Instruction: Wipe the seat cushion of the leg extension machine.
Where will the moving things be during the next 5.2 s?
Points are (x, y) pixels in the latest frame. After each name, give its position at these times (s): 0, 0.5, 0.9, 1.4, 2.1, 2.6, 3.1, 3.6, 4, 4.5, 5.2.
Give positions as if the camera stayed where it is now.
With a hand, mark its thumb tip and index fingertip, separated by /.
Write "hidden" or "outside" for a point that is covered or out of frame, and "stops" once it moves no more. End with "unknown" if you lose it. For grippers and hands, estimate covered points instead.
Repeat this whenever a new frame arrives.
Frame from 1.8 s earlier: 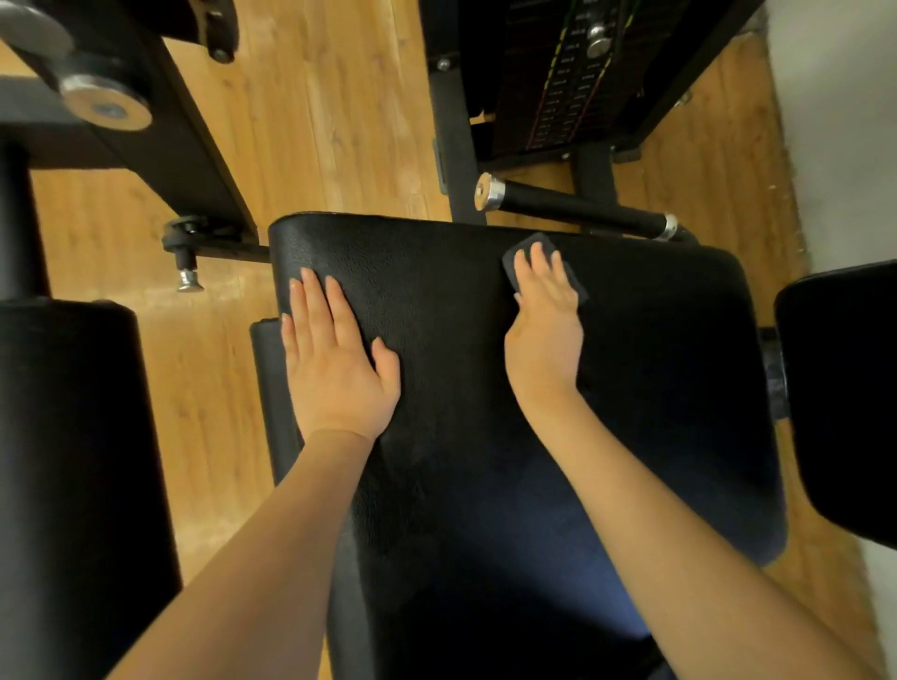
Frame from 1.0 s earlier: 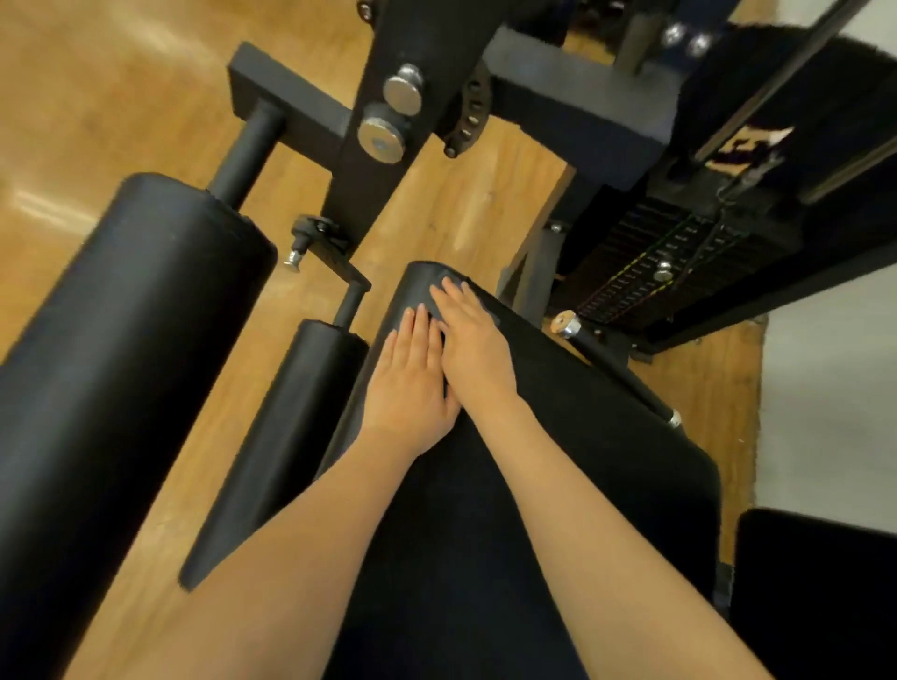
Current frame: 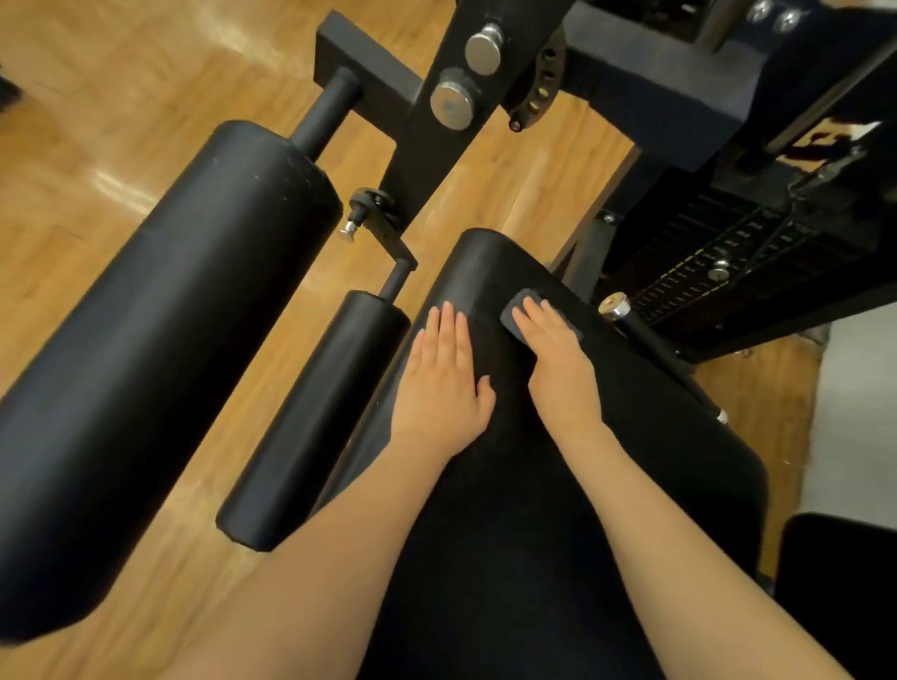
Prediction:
small dark gray cleaning cloth: (537, 320) (512, 298) (636, 401) (592, 379) (746, 503) (707, 497) (509, 340) (456, 378) (522, 400) (455, 332) (597, 431)
left hand: (486, 366)/(456, 303) (484, 368)/(455, 306) (483, 368)/(454, 306) (482, 372)/(461, 315) (511, 436)/(481, 374) (524, 436)/(491, 368) (446, 467)/(417, 389) (446, 470)/(406, 392) (442, 472)/(404, 395) (442, 471)/(421, 398) (450, 485)/(442, 424)
right hand: (544, 356)/(524, 302) (524, 330)/(505, 277) (647, 441)/(631, 386) (593, 417)/(581, 359) (742, 535)/(745, 484) (694, 511)/(715, 480) (497, 356)/(498, 312) (468, 405)/(444, 365) (539, 435)/(517, 396) (468, 340)/(447, 297) (602, 458)/(598, 415)

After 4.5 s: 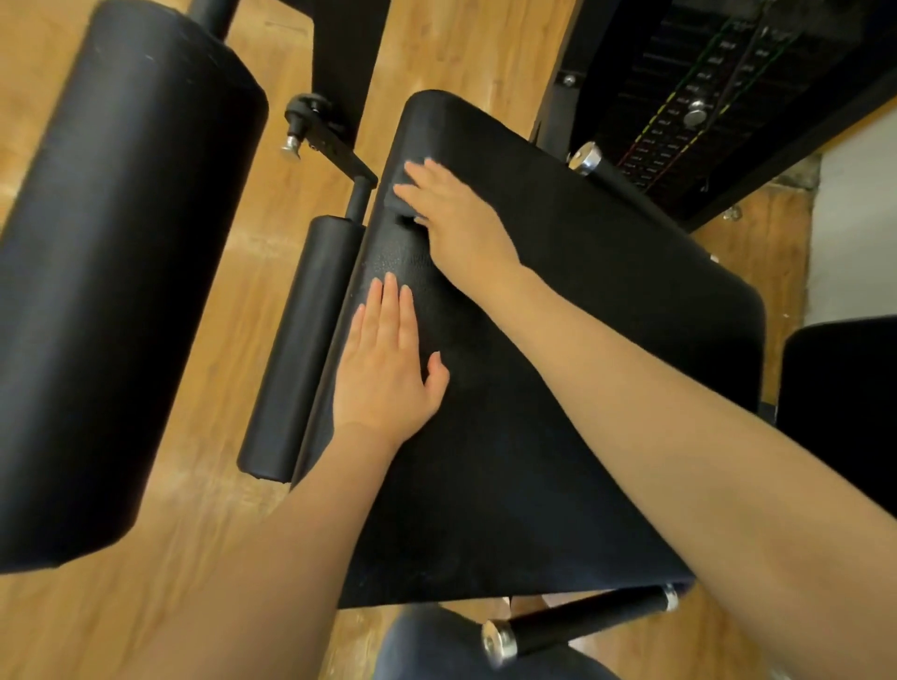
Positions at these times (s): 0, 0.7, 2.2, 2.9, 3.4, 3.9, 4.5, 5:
small dark gray cleaning cloth: (416, 203) (583, 282) (746, 367) (753, 383) (670, 369) (467, 296) (410, 268) (369, 262)
left hand: (432, 347)/(395, 279) (441, 355)/(423, 304) (479, 380)/(432, 324) (480, 381)/(430, 326) (483, 377)/(442, 312) (396, 441)/(351, 370) (394, 440)/(343, 372) (394, 430)/(312, 366)
right hand: (431, 208)/(399, 165) (591, 307)/(581, 266) (749, 397)/(751, 353) (744, 397)/(756, 367) (656, 376)/(674, 348) (451, 308)/(460, 261) (417, 282)/(395, 244) (397, 275)/(350, 243)

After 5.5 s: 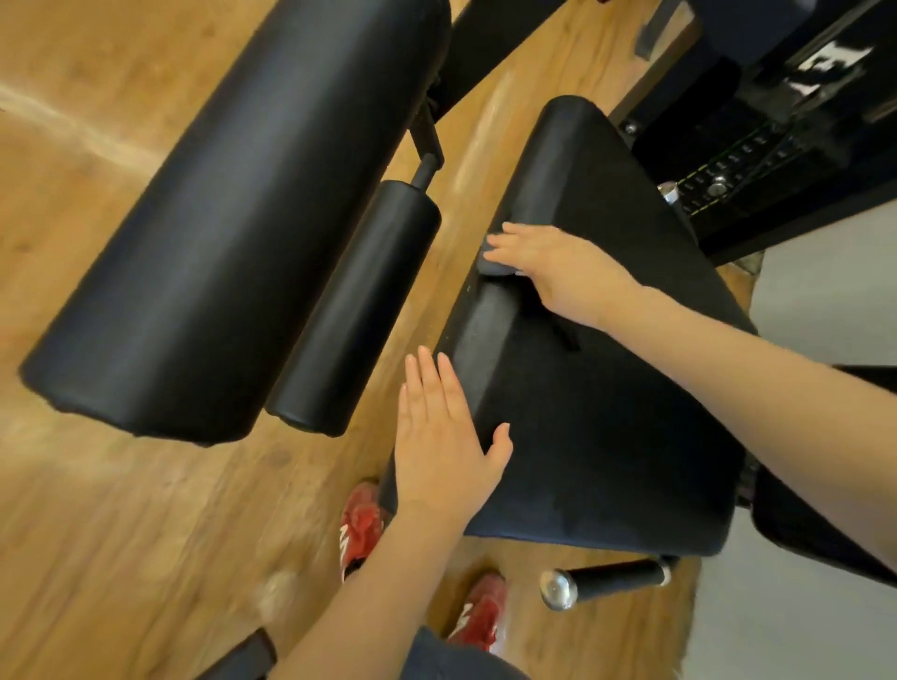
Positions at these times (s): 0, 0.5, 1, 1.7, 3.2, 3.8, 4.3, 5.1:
small dark gray cleaning cloth: (499, 255) (467, 313) (479, 323) (471, 276) (523, 319) (526, 312) (703, 428) (721, 472)
left hand: (508, 407)/(431, 342) (500, 419)/(413, 362) (496, 418)/(416, 362) (496, 423)/(423, 364) (481, 443)/(461, 382) (478, 446)/(459, 382) (480, 448)/(459, 383) (506, 466)/(499, 404)
right hand: (529, 265)/(486, 239) (490, 321)/(441, 290) (514, 338)/(468, 316) (467, 285)/(443, 273) (527, 355)/(497, 315) (527, 339)/(509, 295) (704, 447)/(706, 418) (722, 497)/(725, 460)

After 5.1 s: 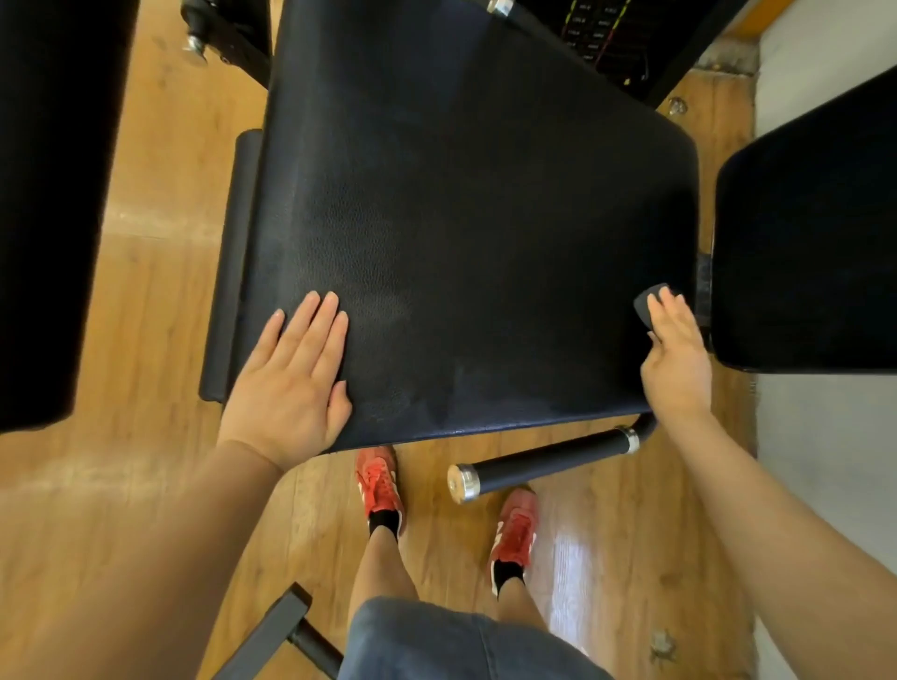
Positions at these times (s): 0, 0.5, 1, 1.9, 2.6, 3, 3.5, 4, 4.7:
small dark gray cleaning cloth: (656, 308) (646, 346) (627, 357) (442, 321) (282, 398) (306, 305) (429, 401) (435, 403) (634, 359)
left hand: (343, 373)/(330, 313) (339, 375)/(329, 316) (338, 375)/(330, 314) (339, 374)/(335, 312) (317, 462)/(229, 382) (297, 468)/(224, 385) (312, 485)/(200, 393) (339, 464)/(250, 382) (459, 439)/(383, 358)
right hand: (662, 337)/(658, 293) (639, 378)/(641, 338) (619, 381)/(627, 343) (428, 336)/(449, 294) (279, 423)/(260, 381) (319, 326)/(300, 279) (442, 433)/(425, 377) (452, 437)/(424, 392) (646, 381)/(650, 336)

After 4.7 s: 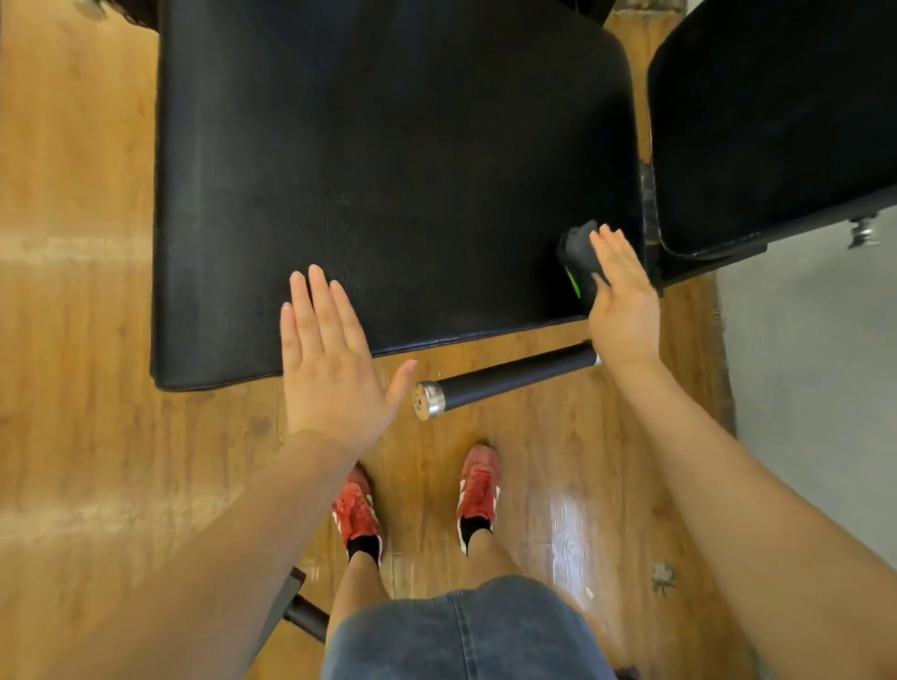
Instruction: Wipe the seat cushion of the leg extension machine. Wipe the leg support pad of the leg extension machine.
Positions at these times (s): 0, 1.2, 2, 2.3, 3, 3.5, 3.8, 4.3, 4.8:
small dark gray cleaning cloth: (586, 257) (488, 329) (489, 383) (509, 375) (513, 272) (365, 256) (266, 237) outside hidden
left hand: (412, 345)/(320, 269) (404, 349)/(325, 276) (406, 345)/(324, 275) (494, 399)/(436, 329) (436, 377)/(377, 320) (289, 366)/(233, 281) (130, 299)/(65, 168) unknown
right hand: (599, 277)/(598, 229) (511, 364)/(478, 316) (498, 419)/(487, 366) (524, 414)/(504, 363) (521, 298)/(516, 251) (380, 288)/(358, 232) (308, 273)/(250, 181) unknown

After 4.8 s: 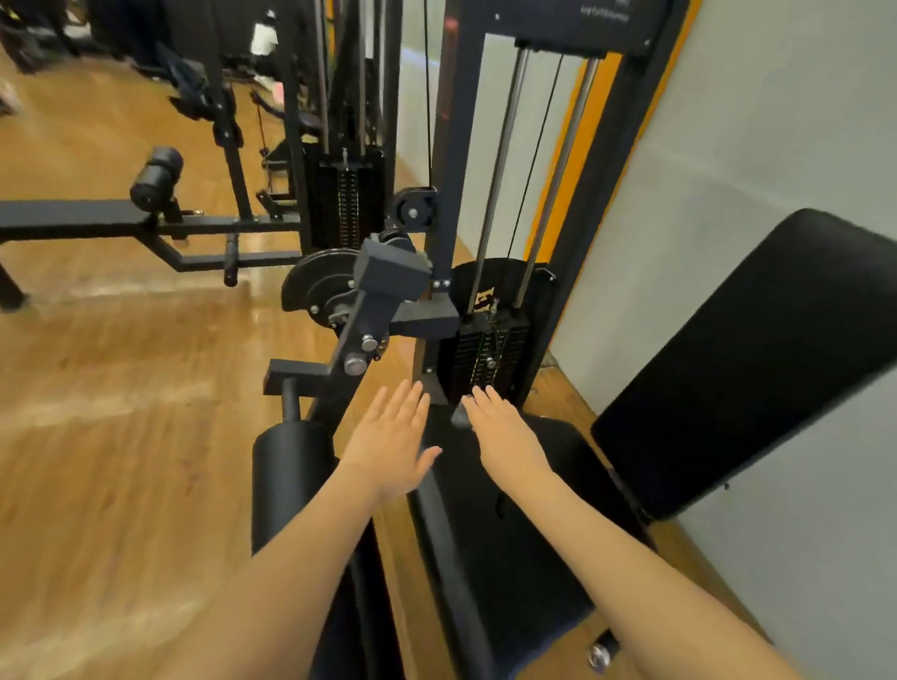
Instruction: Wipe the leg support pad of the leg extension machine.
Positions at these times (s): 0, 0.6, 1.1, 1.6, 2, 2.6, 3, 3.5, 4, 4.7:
small dark gray cleaning cloth: (467, 415) (424, 462) (304, 493) (264, 493) (270, 453) (285, 431) (299, 575) (293, 454) outside (292, 431)
left hand: (441, 437)/(428, 381) (400, 469)/(408, 406) (266, 498)/(309, 439) (216, 476)/(263, 431) (222, 438)/(268, 414) (245, 431)/(287, 404) (245, 478)/(296, 429) (249, 470)/(288, 419) (259, 489)/(302, 436) (244, 453)/(285, 413)
right hand: (481, 427)/(464, 379) (435, 482)/(431, 419) (301, 522)/(322, 457) (262, 514)/(286, 461) (257, 474)/(292, 435) (267, 450)/(301, 417) (270, 602)/(321, 564) (276, 476)/(303, 437) outside (278, 445)/(307, 414)

